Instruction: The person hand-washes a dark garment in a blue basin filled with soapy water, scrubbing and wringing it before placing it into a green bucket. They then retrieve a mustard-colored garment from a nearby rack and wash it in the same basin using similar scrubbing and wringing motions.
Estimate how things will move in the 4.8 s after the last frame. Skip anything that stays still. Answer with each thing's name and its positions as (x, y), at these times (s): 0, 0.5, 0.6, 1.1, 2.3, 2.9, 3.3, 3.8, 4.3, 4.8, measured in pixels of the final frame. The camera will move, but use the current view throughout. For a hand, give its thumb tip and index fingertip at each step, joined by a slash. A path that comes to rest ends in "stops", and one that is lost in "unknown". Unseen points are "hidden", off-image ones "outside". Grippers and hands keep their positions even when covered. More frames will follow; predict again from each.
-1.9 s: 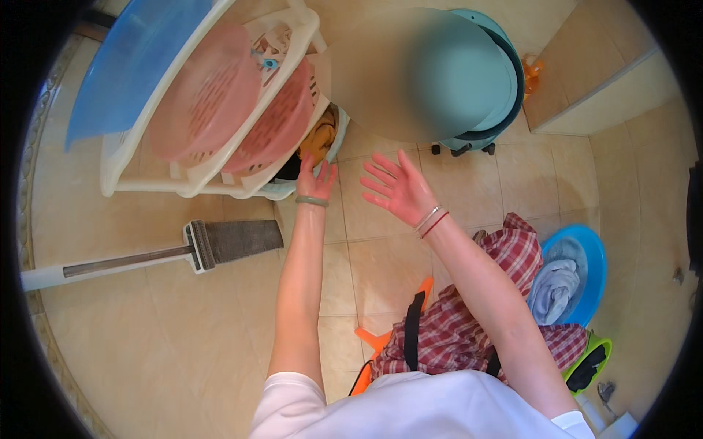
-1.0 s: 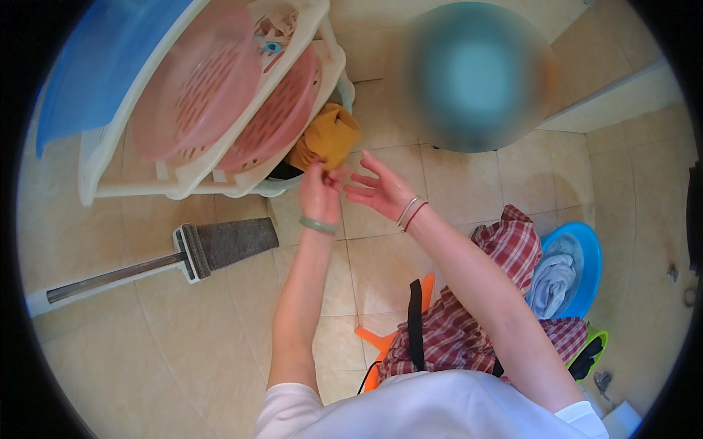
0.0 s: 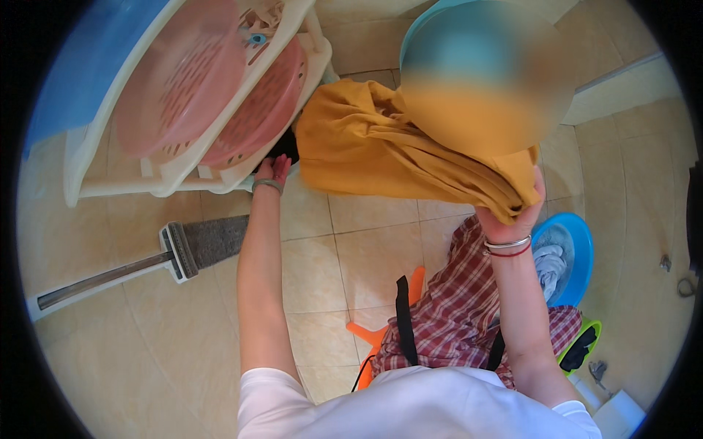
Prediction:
mustard garment: (412, 148) (426, 145) (411, 147) (456, 180) (576, 251) (522, 239) (504, 244) (499, 237) (524, 245) (545, 243)
small black garment: (286, 148) (334, 156) (380, 173) (534, 184) (617, 260) (576, 249) (555, 243) stops
pale blue-grey garment with dark trim: (549, 269) (549, 269) (549, 269) (549, 269) (549, 269) (549, 269) (549, 269) (558, 253) (587, 259) (587, 259)
left hand: (263, 155)/(270, 154) (300, 177)/(302, 173) (340, 180)/(341, 179) (350, 192)/(360, 195) (567, 227)/(565, 215) (519, 249)/(533, 241) (501, 241)/(518, 240) (505, 226)/(514, 225) (535, 224)/(534, 219) (529, 244)/(534, 241)
right hand: (531, 166)/(505, 142) (458, 149)/(453, 131) (425, 148)/(423, 133) (480, 154)/(482, 132) (568, 270)/(574, 258) (521, 249)/(536, 245) (508, 249)/(521, 245) (513, 250)/(517, 254) (538, 240)/(533, 244) (537, 269)/(541, 265)

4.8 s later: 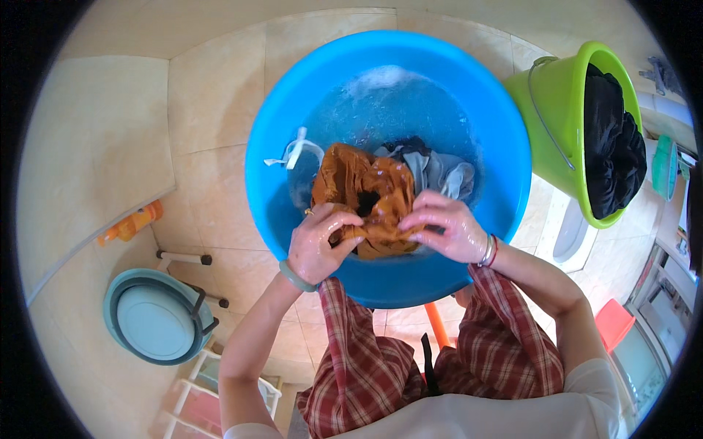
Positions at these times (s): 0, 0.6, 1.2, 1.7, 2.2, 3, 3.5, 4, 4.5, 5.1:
mustard garment: (366, 198) (354, 208) (357, 218) (358, 212) (364, 246) (390, 201) (406, 197) (408, 213) (409, 178) (404, 184)
pale blue-grey garment with dark trim: (434, 173) (434, 173) (434, 173) (458, 207) (459, 198) (434, 239) stops
left hand: (357, 238)/(356, 223) (368, 240)/(385, 187) (359, 194)/(352, 156) (339, 198)/(333, 192) (275, 334)/(278, 290) (350, 229)/(341, 194) (361, 184)/(358, 184) (369, 244)/(364, 230) (353, 215)/(342, 181) (358, 130)/(348, 112)
right hand: (412, 238)/(407, 228) (397, 273)/(381, 264) (374, 197)/(368, 187) (411, 203)/(391, 170) (374, 239)/(371, 197) (439, 220)/(446, 190) (459, 186)/(451, 165) (463, 222)/(471, 190) (470, 111)/(460, 110) (390, 118)/(394, 104)

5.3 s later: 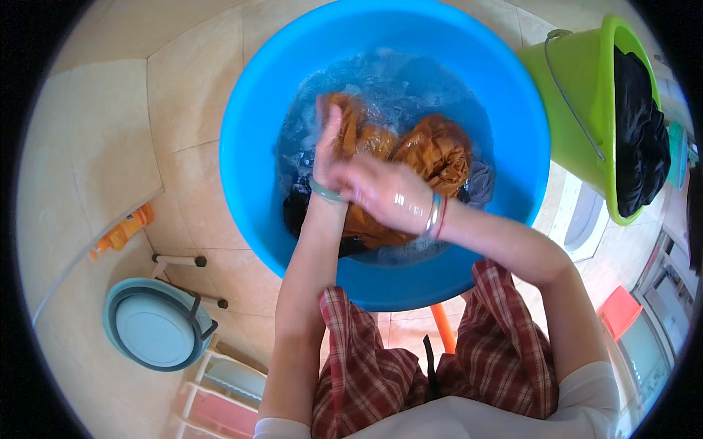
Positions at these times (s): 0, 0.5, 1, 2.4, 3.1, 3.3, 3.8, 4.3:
mustard garment: (395, 159) (404, 184) (403, 183) (411, 169) (390, 190) (369, 199) (377, 203) (401, 178)
left hand: (339, 109)/(348, 96) (337, 134)/(357, 124) (344, 145)/(364, 138) (316, 145)/(342, 132) (332, 159)/(348, 148) (342, 195)/(312, 151) (358, 239)/(357, 212) (371, 216)/(350, 164)
right hand: (351, 190)/(346, 174) (339, 123)/(352, 130) (353, 134)/(364, 137) (320, 158)/(334, 161) (369, 118)/(378, 126) (377, 149)/(364, 141) (399, 213)/(392, 179) (455, 161)/(450, 113)

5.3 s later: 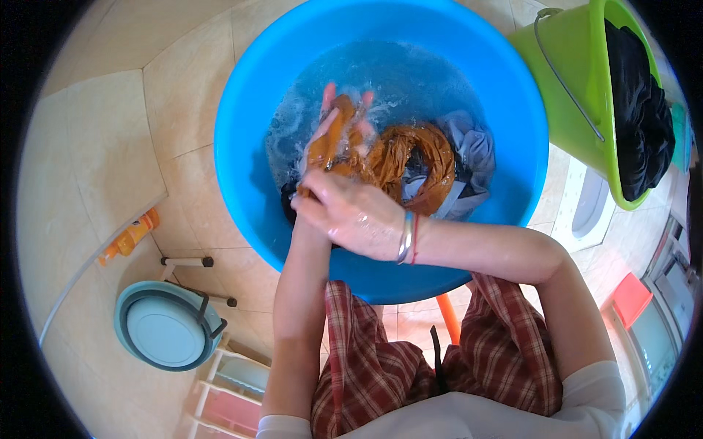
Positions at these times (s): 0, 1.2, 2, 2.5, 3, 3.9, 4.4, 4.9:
mustard garment: (379, 159) (379, 155) (378, 170) (385, 174) (390, 157) (393, 170) (390, 157) (371, 165)
left hand: (309, 105)/(334, 90) (315, 115)/(326, 97) (312, 114)/(323, 106) (314, 112)/(321, 97) (301, 119)/(325, 112) (315, 114)/(328, 103) (298, 105)/(324, 114) (301, 117)/(321, 108)
right hand: (317, 212)/(308, 198) (317, 200)/(315, 193) (370, 88)/(380, 90) (319, 176)/(321, 166) (287, 205)/(309, 199) (315, 180)/(317, 171) (292, 198)/(311, 196) (374, 84)/(383, 90)

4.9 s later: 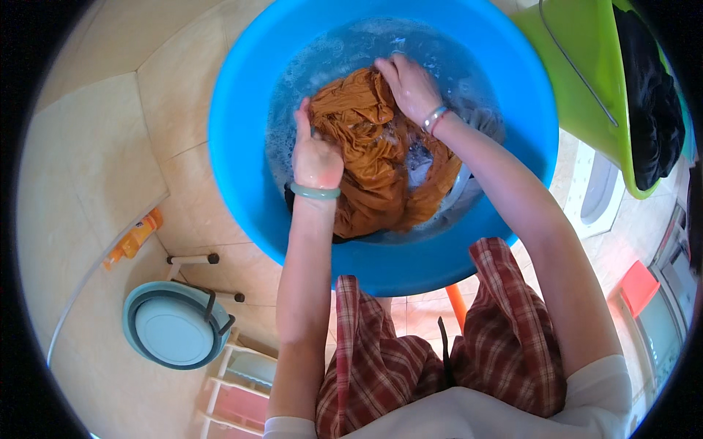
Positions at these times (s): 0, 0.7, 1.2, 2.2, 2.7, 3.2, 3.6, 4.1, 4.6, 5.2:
mustard garment: (376, 154) (387, 146) (384, 172) (385, 147) (382, 172) (377, 172) (385, 143) (385, 173) (374, 167) (393, 139)
left hand: (301, 106)/(321, 96) (300, 110)/(328, 89) (313, 108)/(329, 104) (297, 104)/(335, 99) (314, 106)/(333, 99) (312, 105)/(326, 91) (302, 108)/(317, 95) (310, 107)/(327, 124) (311, 108)/(312, 94) (297, 120)/(319, 112)
right hand: (377, 70)/(386, 76) (288, 228)/(306, 212) (339, 96)/(349, 103) (290, 224)/(308, 214) (347, 86)/(357, 91) (361, 108)/(359, 98) (292, 227)/(306, 211) (344, 93)/(354, 99) (362, 93)/(369, 89) (282, 192)/(305, 189)

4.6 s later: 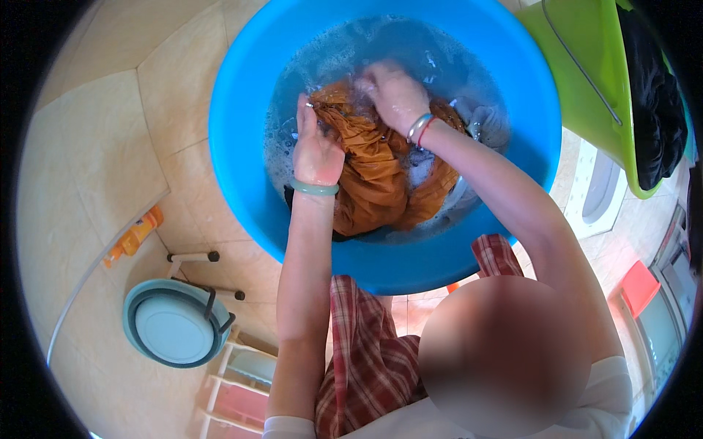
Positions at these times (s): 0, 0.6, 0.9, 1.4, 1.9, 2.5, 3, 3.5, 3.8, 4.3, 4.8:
mustard garment: (373, 165) (391, 137) (384, 166) (374, 164) (391, 136) (353, 159) (394, 147) (381, 151) (378, 132) (395, 143) (378, 154)
left hand: (309, 106)/(310, 92) (296, 118)/(317, 110) (309, 106)/(329, 106) (311, 104)/(314, 88) (278, 106)/(312, 106) (234, 119)/(250, 102) (342, 159)/(348, 122) (346, 98)/(326, 87) (285, 86)/(338, 81) (301, 119)/(324, 108) (325, 92)/(328, 84)
right hand: (361, 91)/(368, 87) (280, 191)/(304, 188) (346, 94)/(348, 93) (362, 98)/(366, 86) (281, 205)/(304, 196) (361, 125)/(364, 87) (434, 109)/(420, 97) (377, 87)/(378, 63) (319, 209)/(317, 180) (298, 160)/(316, 159) (379, 92)/(381, 83)

